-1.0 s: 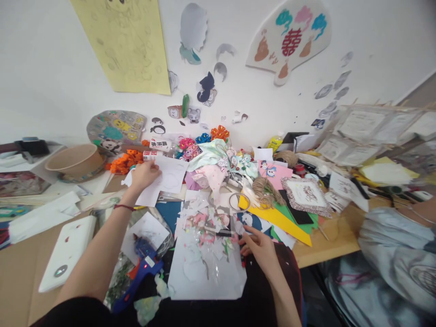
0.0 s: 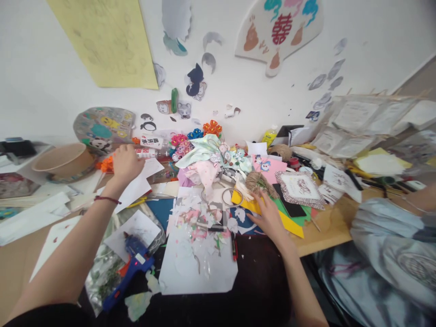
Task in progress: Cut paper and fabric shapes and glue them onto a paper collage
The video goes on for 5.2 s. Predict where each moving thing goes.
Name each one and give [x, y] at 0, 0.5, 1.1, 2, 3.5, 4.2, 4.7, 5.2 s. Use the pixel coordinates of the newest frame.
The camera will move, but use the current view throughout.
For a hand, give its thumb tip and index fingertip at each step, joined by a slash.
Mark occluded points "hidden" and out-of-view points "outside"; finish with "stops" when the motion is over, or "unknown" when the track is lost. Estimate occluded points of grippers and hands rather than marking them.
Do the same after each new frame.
white cut paper sheet: [140, 180] [132, 184] stops
stack of yellow and colored papers: [267, 212] [269, 203] [264, 196] [259, 204] [267, 211] stops
bundle of jute twine: [258, 183] [258, 183] [258, 183] [258, 183] [263, 182] [275, 180] [250, 186] [250, 186]
left hand: [142, 158]/[135, 149] [214, 188]/[220, 185] [243, 175]/[243, 177] [244, 207]/[241, 204] [287, 266]/[278, 253] unknown
right hand: [250, 211]/[252, 194] [260, 200]/[255, 194] [266, 192]/[260, 190] [260, 202]/[255, 199] [270, 190]/[268, 185] [282, 177]/[284, 173] [268, 184]/[269, 177] [239, 191]/[243, 175]

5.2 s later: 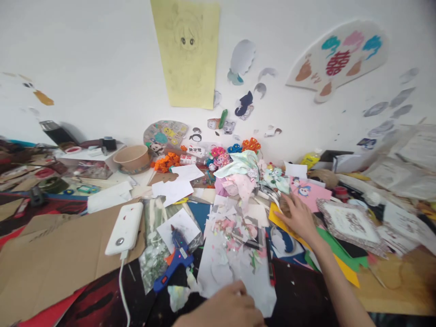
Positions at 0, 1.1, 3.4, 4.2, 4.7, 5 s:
white cut paper sheet: [178, 184] [175, 178] [183, 173] [183, 171] [185, 170] [180, 180]
left hand: outside [192, 180]/[192, 183] [187, 190]/[189, 181] [168, 181]/[173, 177] [173, 176]/[173, 174] [171, 204]/[168, 202]
right hand: [276, 210]/[282, 194] [243, 173]/[240, 173] [243, 178]/[238, 173] [188, 202]/[185, 191] [192, 193]/[191, 194] [214, 185]/[209, 186]

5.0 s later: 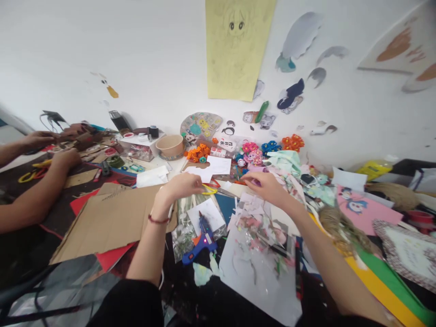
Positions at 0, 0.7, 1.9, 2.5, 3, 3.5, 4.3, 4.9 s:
paper collage sheet with scraps: [260, 254] [256, 252] [258, 261] [258, 262] [260, 268] [257, 268] [265, 265] [261, 270]
red and black pen: [298, 260] [298, 260] [300, 264] [314, 273] hidden hidden hidden hidden
left hand: [203, 192]/[200, 190] [192, 245]/[189, 236] [245, 293]/[240, 291] [244, 294]/[240, 291] [243, 295]/[241, 288] [241, 293]/[241, 285] stops
right hand: [246, 181]/[241, 181] [267, 310]/[265, 295] [310, 292]/[311, 285] [320, 281]/[321, 270] [233, 212]/[231, 208] [223, 210]/[227, 206] [246, 207]/[244, 205] [230, 207]/[227, 208]

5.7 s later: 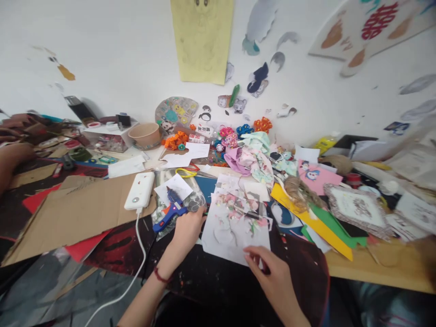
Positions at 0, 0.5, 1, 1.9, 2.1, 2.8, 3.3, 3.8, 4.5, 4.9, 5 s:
paper collage sheet with scraps: [236, 227] [238, 227] [240, 226] [240, 228] [240, 228] [236, 222] [227, 222] stops
red and black pen: hidden [284, 234] [284, 234] [284, 234] [284, 234] [292, 225] [294, 225] [296, 226] [295, 226] [292, 226] [281, 232]
left hand: [204, 216]/[203, 212] [209, 207]/[205, 207] [195, 228]/[194, 224] [230, 202]/[231, 197] [217, 208]/[213, 210] [267, 237]/[268, 236] [269, 243]/[265, 239] [269, 216]/[267, 213] [265, 205]/[265, 206] [256, 198]/[254, 196] [268, 197]/[271, 195]
right hand: [247, 256]/[244, 254] [264, 263]/[263, 271] [263, 257]/[264, 274] [265, 262]/[263, 273] [270, 259]/[266, 269] [296, 229]/[296, 230] [306, 235]/[304, 234] [308, 237]/[307, 236] [308, 237]/[307, 236] [304, 241]/[303, 239] [290, 241]/[290, 238]

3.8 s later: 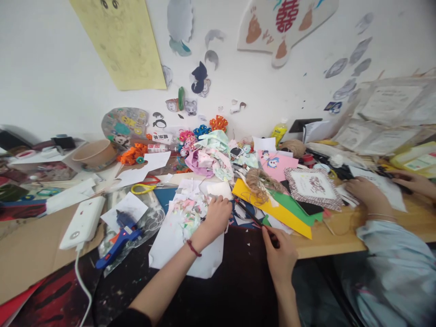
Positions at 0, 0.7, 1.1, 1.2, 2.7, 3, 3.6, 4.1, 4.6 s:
stack of yellow and colored papers: [272, 208] [272, 208] [272, 208] [272, 208] [270, 182] [269, 185] [269, 184] [272, 179] [272, 179]
red and black pen: [255, 220] [256, 220] [251, 222] [242, 230] [238, 233] stops
green paper scrap: hidden hidden hidden hidden [269, 222] [268, 217] [268, 210] hidden hidden
left hand: [231, 215]/[229, 213] [222, 207]/[222, 208] [211, 202]/[210, 199] [224, 197]/[227, 195] [249, 196]/[249, 199] [266, 201]/[263, 191] [267, 200]/[260, 185] [261, 199]/[264, 196] [249, 196]/[250, 200]
right hand: [264, 229]/[265, 228] [265, 229]/[266, 229] [259, 236]/[258, 233] [246, 239]/[246, 236] [267, 174]/[265, 171] [264, 177]/[262, 171] [275, 188]/[267, 171] [278, 181]/[275, 169] [275, 184]/[273, 174]

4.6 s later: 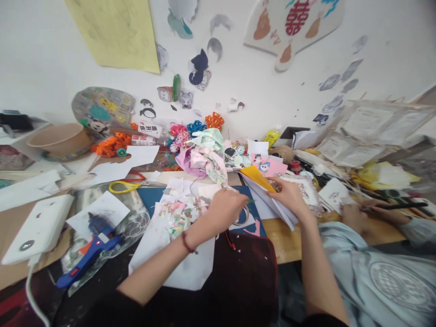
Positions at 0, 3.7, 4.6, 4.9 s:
stack of yellow and colored papers: [264, 184] [261, 217] stops
right hand: [268, 190]/[267, 179] [239, 246]/[243, 233] [234, 218]/[235, 217] [239, 217]/[240, 215]

